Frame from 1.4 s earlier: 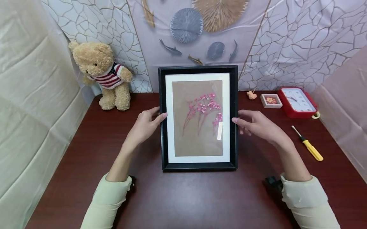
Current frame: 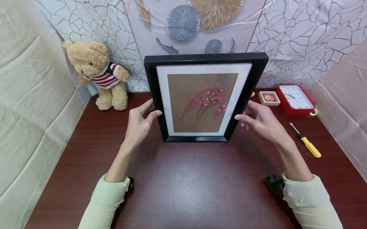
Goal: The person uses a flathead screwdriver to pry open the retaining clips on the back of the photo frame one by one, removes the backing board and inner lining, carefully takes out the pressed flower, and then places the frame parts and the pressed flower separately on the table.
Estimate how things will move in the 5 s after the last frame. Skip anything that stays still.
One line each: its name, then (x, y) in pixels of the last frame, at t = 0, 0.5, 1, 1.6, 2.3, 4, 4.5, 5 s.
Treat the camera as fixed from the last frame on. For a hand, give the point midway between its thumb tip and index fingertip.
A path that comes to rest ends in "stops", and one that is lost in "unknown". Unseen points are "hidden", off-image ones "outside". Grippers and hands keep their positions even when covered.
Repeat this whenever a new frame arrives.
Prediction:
black photo frame: (201, 102) (202, 105) (202, 132) (200, 138) (196, 140) (198, 141) stops
left hand: (164, 104) (163, 115) (163, 127) (165, 131) (164, 139) (169, 119) (177, 113) (178, 120)
right hand: (240, 117) (239, 117) (234, 132) (236, 130) (231, 137) (265, 129) unknown

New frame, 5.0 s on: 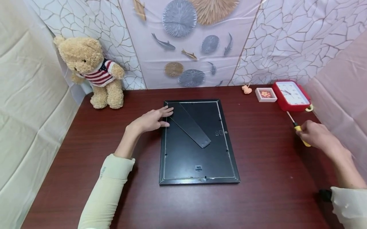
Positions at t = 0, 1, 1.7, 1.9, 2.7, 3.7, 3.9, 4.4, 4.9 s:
yellow-handled flathead screwdriver: hidden (190, 121) (184, 119) (183, 118) (177, 115) hidden hidden hidden hidden

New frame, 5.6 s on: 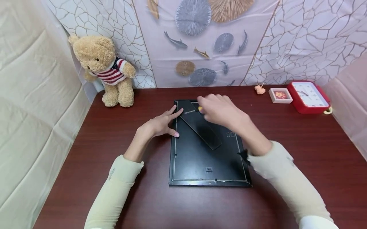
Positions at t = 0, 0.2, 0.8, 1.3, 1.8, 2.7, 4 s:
yellow-handled flathead screwdriver: (200, 109) (208, 129) (198, 153) (195, 153) (190, 152) (180, 153) hidden
left hand: (185, 121) (184, 120) (176, 144) stops
right hand: (203, 113) (210, 130) (202, 156) (200, 154) (199, 151) (187, 147) (178, 153)

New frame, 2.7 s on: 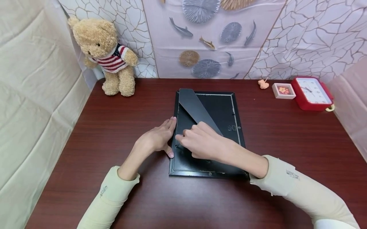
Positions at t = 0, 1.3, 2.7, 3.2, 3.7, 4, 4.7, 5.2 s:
yellow-handled flathead screwdriver: (182, 145) hidden (246, 100) (256, 109) (262, 123) (266, 132) (269, 143) (236, 127)
right hand: (190, 140) (180, 145) (242, 99) (255, 112) (263, 128) (268, 137) (270, 149) (235, 135)

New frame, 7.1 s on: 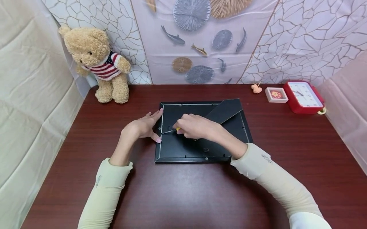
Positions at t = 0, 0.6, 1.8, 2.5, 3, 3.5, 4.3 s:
yellow-handled flathead screwdriver: (178, 129) (172, 129) hidden hidden hidden hidden (239, 95)
left hand: (166, 124) (166, 124) (165, 128) (161, 133) (160, 133) (164, 127) (165, 153)
right hand: (179, 131) (178, 129) (164, 127) (157, 128) (154, 128) (160, 122) (230, 97)

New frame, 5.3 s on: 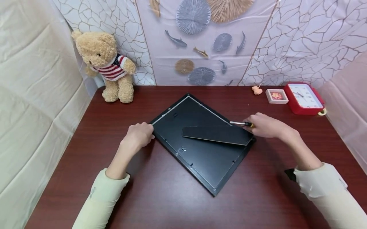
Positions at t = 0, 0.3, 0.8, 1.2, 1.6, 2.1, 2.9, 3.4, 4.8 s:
yellow-handled flathead screwdriver: (252, 125) (254, 134) (254, 146) (248, 151) (214, 125) (194, 116) (189, 115) (186, 115) hidden
left hand: (156, 136) (163, 134) (174, 127) (177, 123) (179, 122) (177, 121) (178, 121) (177, 121) (177, 125)
right hand: (247, 129) (253, 140) (252, 155) (246, 160) (212, 126) (194, 117) (191, 116) (189, 116) (170, 113)

